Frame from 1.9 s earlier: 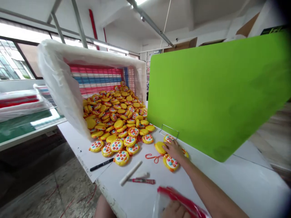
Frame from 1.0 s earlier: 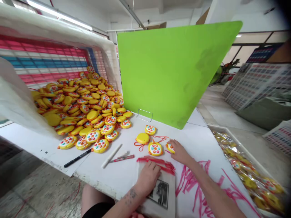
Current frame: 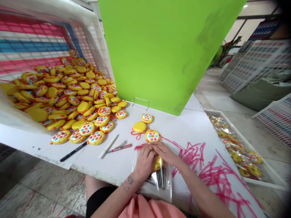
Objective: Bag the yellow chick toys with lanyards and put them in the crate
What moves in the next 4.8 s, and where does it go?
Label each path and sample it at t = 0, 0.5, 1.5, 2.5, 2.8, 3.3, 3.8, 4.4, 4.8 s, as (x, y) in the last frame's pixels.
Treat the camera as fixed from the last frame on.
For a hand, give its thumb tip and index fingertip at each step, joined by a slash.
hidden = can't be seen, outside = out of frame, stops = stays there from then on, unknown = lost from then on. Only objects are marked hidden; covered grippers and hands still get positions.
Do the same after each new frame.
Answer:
yellow chick toy with lanyard: (157, 163) (157, 164) (155, 164) (155, 169) (155, 171) (155, 166) (155, 162) stops
red craft knife: (120, 148) (120, 148) (120, 148) (114, 151) (117, 154) (140, 139) (160, 153) stops
left hand: (155, 155)/(157, 154) (156, 154)/(157, 155) (162, 178)/(157, 162) unknown
right hand: (156, 145)/(150, 145) (166, 150)/(163, 143) (163, 161)/(156, 158) (115, 151)/(115, 153) (117, 153)/(115, 153) (139, 143)/(136, 142) (160, 152)/(158, 154) stops

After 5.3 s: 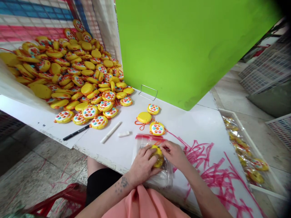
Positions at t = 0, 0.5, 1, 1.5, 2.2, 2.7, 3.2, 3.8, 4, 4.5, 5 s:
yellow chick toy with lanyard: (157, 156) (157, 156) (157, 157) (159, 160) (157, 151) (132, 153) (155, 151) (158, 157) (158, 158) (159, 158) (160, 162)
clear plastic bag: (157, 162) (157, 162) (157, 163) (158, 165) (157, 149) (127, 154) (154, 149) (158, 157) (158, 158) (159, 157) (159, 161)
red craft knife: (162, 147) (162, 146) (162, 145) (141, 126) (144, 126) stops
left hand: (161, 171)/(159, 158) (161, 171)/(159, 157) (161, 171)/(160, 157) (163, 172)/(159, 155) (159, 161)/(155, 144) (122, 138)/(139, 135) (145, 145)/(149, 140) (153, 144)/(152, 146) (153, 144)/(155, 144) (152, 143)/(152, 146) (151, 142)/(154, 140)
right hand: (162, 147)/(161, 149) (162, 147)/(161, 149) (162, 144)/(160, 146) (142, 130)/(137, 125) (156, 152)/(159, 139) (148, 152)/(135, 147) (153, 153)/(157, 141) (166, 146)/(165, 140) (154, 140)/(153, 138) (157, 136)/(157, 135) (154, 147)/(150, 148)

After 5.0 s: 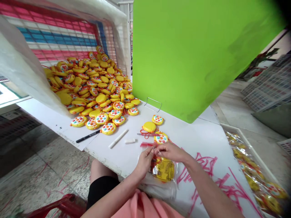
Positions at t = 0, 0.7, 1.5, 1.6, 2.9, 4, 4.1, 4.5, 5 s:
yellow chick toy with lanyard: (164, 169) (163, 168) (162, 168) (162, 167) (161, 166) (162, 165) (162, 166) (203, 141) hidden
clear plastic bag: (164, 168) (163, 168) (161, 167) (161, 166) (161, 165) (161, 165) (162, 166) (203, 141) hidden
pink peel-off strip: (157, 149) (156, 146) (159, 145) (171, 144) (195, 160) hidden hidden hidden hidden
left hand: (156, 149)/(158, 147) (157, 150)/(161, 147) (156, 151)/(160, 149) (154, 149)/(158, 148) (154, 150)/(153, 151) (150, 148)/(149, 155) (152, 148)/(150, 155) (154, 150)/(154, 157) (154, 156)/(152, 163)
right hand: (159, 154)/(155, 155) (158, 145)/(152, 141) (164, 142)/(162, 140) (176, 141)/(174, 139) (199, 156)/(196, 156) (171, 152)/(168, 149) (169, 154)/(167, 149) (218, 148)/(223, 143) (156, 140)/(155, 133)

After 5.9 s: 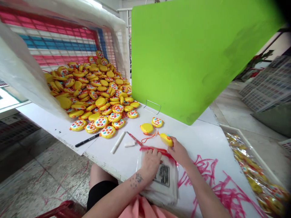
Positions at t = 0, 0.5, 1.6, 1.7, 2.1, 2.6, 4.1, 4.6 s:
yellow chick toy with lanyard: (166, 140) (182, 154) (162, 158) (162, 160) (159, 173) (163, 173) (161, 170) (162, 168)
clear plastic bag: (159, 174) (159, 174) (159, 174) (159, 174) (159, 173) (161, 174) (159, 167) (161, 169)
left hand: (161, 162)/(159, 158) (161, 161)/(162, 150) (159, 158)/(161, 158) (159, 158)/(161, 159) (155, 153)/(152, 145) (156, 153)/(157, 152) (152, 153)/(154, 152) unknown
right hand: (170, 146)/(169, 137) (186, 157)/(183, 148) (172, 155)/(169, 151) (171, 156)/(167, 150) (171, 152)/(169, 144) (164, 152)/(160, 143) (169, 155)/(169, 153) (173, 152)/(170, 150)

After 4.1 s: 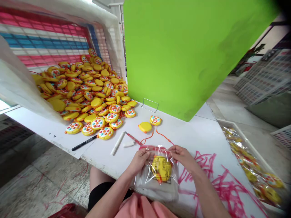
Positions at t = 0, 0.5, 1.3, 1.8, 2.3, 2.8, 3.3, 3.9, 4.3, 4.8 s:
yellow chick toy with lanyard: (145, 127) (145, 127) (145, 127) (143, 129) (153, 139) (169, 142) (161, 157) (161, 172) stops
right hand: (169, 153)/(168, 151) (172, 150)/(169, 148) (181, 133)/(181, 127) (142, 134)/(142, 127) (150, 139)/(155, 131) (171, 140)/(171, 135) (168, 146)/(166, 148) (169, 150)/(167, 144) (168, 151)/(164, 143) (161, 149)/(157, 142)

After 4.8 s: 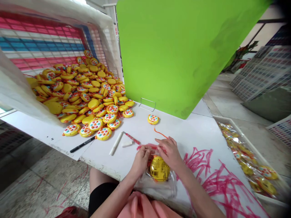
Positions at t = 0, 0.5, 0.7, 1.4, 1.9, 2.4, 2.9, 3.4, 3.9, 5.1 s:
yellow chick toy with lanyard: (160, 168) (160, 169) (161, 169) (160, 167) (161, 163) (161, 164) (161, 163) (157, 165) (160, 164) (160, 162)
clear plastic bag: (159, 168) (159, 169) (159, 168) (159, 165) (160, 163) (160, 164) (160, 163) (157, 165) (159, 163) (159, 161)
pink peel-off strip: (156, 148) (155, 147) (169, 145) (180, 150) hidden hidden hidden hidden hidden hidden
left hand: (150, 149)/(152, 151) (155, 152)/(159, 148) (153, 150)/(157, 149) (153, 150)/(153, 153) (151, 150)/(155, 148) (149, 151)/(149, 157) (153, 150)/(148, 158) (152, 149)/(155, 149) (150, 154)/(152, 149) (147, 150)/(149, 143)
right hand: (159, 147)/(154, 140) (156, 147)/(152, 139) (172, 141)/(173, 137) (181, 139)/(181, 140) (170, 151)/(169, 149) (169, 149)/(167, 146) (165, 148)/(164, 145) (165, 151)/(159, 147) (167, 152)/(162, 153) (166, 149)/(163, 148)

